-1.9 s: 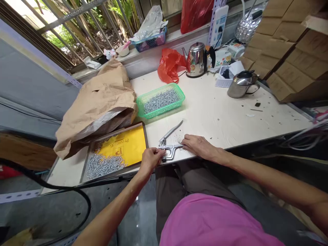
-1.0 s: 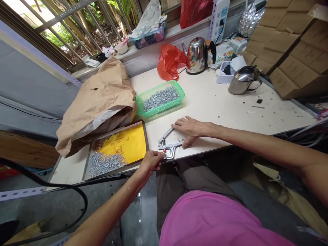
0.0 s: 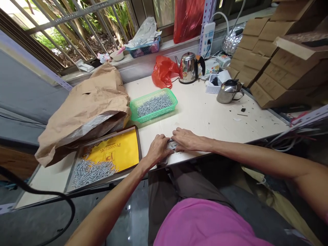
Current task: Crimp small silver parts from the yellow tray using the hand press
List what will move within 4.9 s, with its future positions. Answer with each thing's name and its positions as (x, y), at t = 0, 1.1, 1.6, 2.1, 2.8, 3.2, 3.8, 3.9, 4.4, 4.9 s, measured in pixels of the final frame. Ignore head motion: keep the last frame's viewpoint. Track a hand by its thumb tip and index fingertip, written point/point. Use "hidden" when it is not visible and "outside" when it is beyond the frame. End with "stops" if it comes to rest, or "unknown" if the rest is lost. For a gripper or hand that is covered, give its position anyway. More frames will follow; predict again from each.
silver hand press pliers: (172, 145) (162, 151) (166, 149) (167, 155) (164, 154) (168, 149) stops
small silver part: hidden hidden hidden hidden hidden (157, 159) (165, 159) stops
left hand: (173, 150)/(172, 142) (190, 160)/(186, 149) (162, 184)/(164, 179) (103, 168)/(110, 167) (105, 164)/(106, 165) (159, 161)/(157, 160) (166, 158)/(163, 163) stops
right hand: (176, 149)/(176, 143) (163, 145)/(161, 145) (147, 158)/(147, 160) (147, 116)/(146, 111) (173, 157)/(169, 154) (176, 147)/(176, 148) (177, 145)/(178, 147) (177, 145)/(178, 147) (180, 150)/(166, 131) (178, 149)/(173, 136)

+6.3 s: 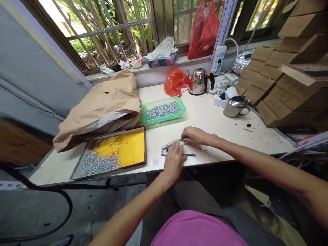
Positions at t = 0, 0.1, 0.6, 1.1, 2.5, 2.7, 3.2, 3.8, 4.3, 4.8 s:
silver hand press pliers: (168, 150) (171, 154) (174, 154) (171, 157) (172, 152) stops
left hand: (186, 157)/(186, 148) (194, 163)/(192, 152) (202, 177)/(194, 156) (134, 154)/(137, 154) (169, 155)/(165, 159) (170, 155)/(167, 161) (172, 155)/(165, 162) (170, 159)/(165, 164) stops
right hand: (184, 140)/(183, 140) (184, 136)/(183, 138) (165, 165)/(169, 167) (155, 108)/(157, 105) (180, 153)/(180, 153) (180, 153)/(179, 152) (181, 153)/(179, 152) (180, 153)/(180, 152) (182, 156)/(173, 136) (181, 156)/(181, 144)

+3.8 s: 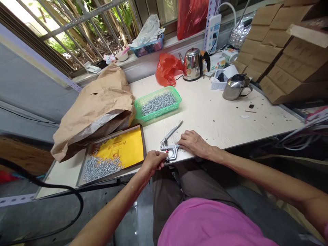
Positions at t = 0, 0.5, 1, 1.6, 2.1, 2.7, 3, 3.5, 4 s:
silver hand press pliers: (172, 147) (171, 146) (171, 146) (181, 140) (182, 142) (169, 147) (171, 149) (172, 154) (171, 149)
left hand: (169, 154)/(166, 160) (170, 155)/(166, 160) (169, 154)/(166, 160) (181, 146)/(179, 134) (181, 145)/(180, 142) (196, 160)/(194, 148) (190, 187)/(190, 178) (112, 162)/(115, 163) (115, 160)/(115, 164)
right hand: (179, 146)/(180, 145) (182, 149)/(171, 130) (181, 149)/(180, 136) (186, 147)/(184, 136) (185, 144)/(187, 141) (172, 138)/(172, 137) (163, 162)/(166, 163) (149, 110)/(149, 102) (180, 148)/(179, 146)

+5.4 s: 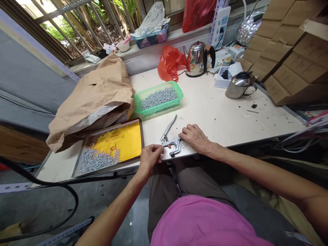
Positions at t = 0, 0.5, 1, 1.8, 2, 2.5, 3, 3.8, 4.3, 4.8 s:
silver hand press pliers: (173, 142) (173, 143) (172, 142) (173, 143) (174, 143) (174, 142) (175, 142) (174, 143) (177, 137) (178, 138)
small silver part: (164, 147) (170, 150) (169, 151) (169, 152) (170, 152) (169, 152) (170, 151) (168, 152) hidden hidden
left hand: (164, 149)/(164, 150) (171, 148)/(168, 154) (172, 151)/(169, 155) (173, 150)/(168, 156) (172, 151)/(169, 155) (173, 150)/(169, 155) (172, 150)/(169, 156) (170, 151)/(167, 156) (178, 146)/(173, 132) (179, 142)/(177, 139)
right hand: (184, 137)/(182, 138) (184, 137)/(183, 140) (183, 140)/(183, 140) (183, 144)/(178, 129) (184, 144)/(178, 128) (185, 143)/(180, 128) (184, 123)/(185, 126) (188, 147)/(187, 133) (182, 143)/(180, 132) (182, 140)/(185, 139)

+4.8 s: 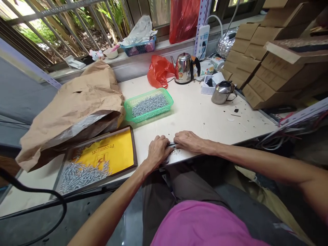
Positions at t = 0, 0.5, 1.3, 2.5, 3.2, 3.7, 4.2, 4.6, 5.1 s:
silver hand press pliers: (171, 145) (162, 152) (161, 157) (161, 157) (162, 154) (162, 153) stops
small silver part: hidden hidden hidden hidden (146, 160) (157, 161) stops
left hand: (172, 149)/(170, 146) (182, 158)/(181, 148) (193, 177)/(187, 162) (105, 167)/(108, 167) (144, 161)/(144, 162) (159, 160)/(157, 164) stops
right hand: (175, 147)/(178, 146) (175, 137)/(174, 136) (153, 165)/(154, 169) (174, 153)/(170, 151) (171, 155)/(170, 152) (171, 154)/(171, 152) (172, 156)/(167, 138) (179, 156)/(169, 132) (178, 154)/(172, 136)

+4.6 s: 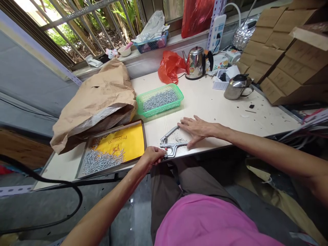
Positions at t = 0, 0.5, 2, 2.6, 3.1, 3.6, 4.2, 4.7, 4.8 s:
silver hand press pliers: (172, 144) (172, 144) (180, 138) (178, 135) (168, 145) (166, 143) (166, 139) (165, 143) (165, 143)
left hand: (168, 152)/(165, 156) (169, 152)/(165, 156) (180, 141)/(179, 140) (179, 138)/(177, 135) (196, 156)/(190, 143) (196, 161)/(189, 148) (199, 160)/(191, 142) stops
right hand: (187, 149)/(178, 125) (186, 146)/(181, 130) (184, 140)/(184, 138) (182, 136)/(181, 133) (177, 136)/(174, 136) (165, 156)/(164, 158) (161, 143)/(163, 146) (157, 145)/(159, 148) (157, 144)/(157, 147)

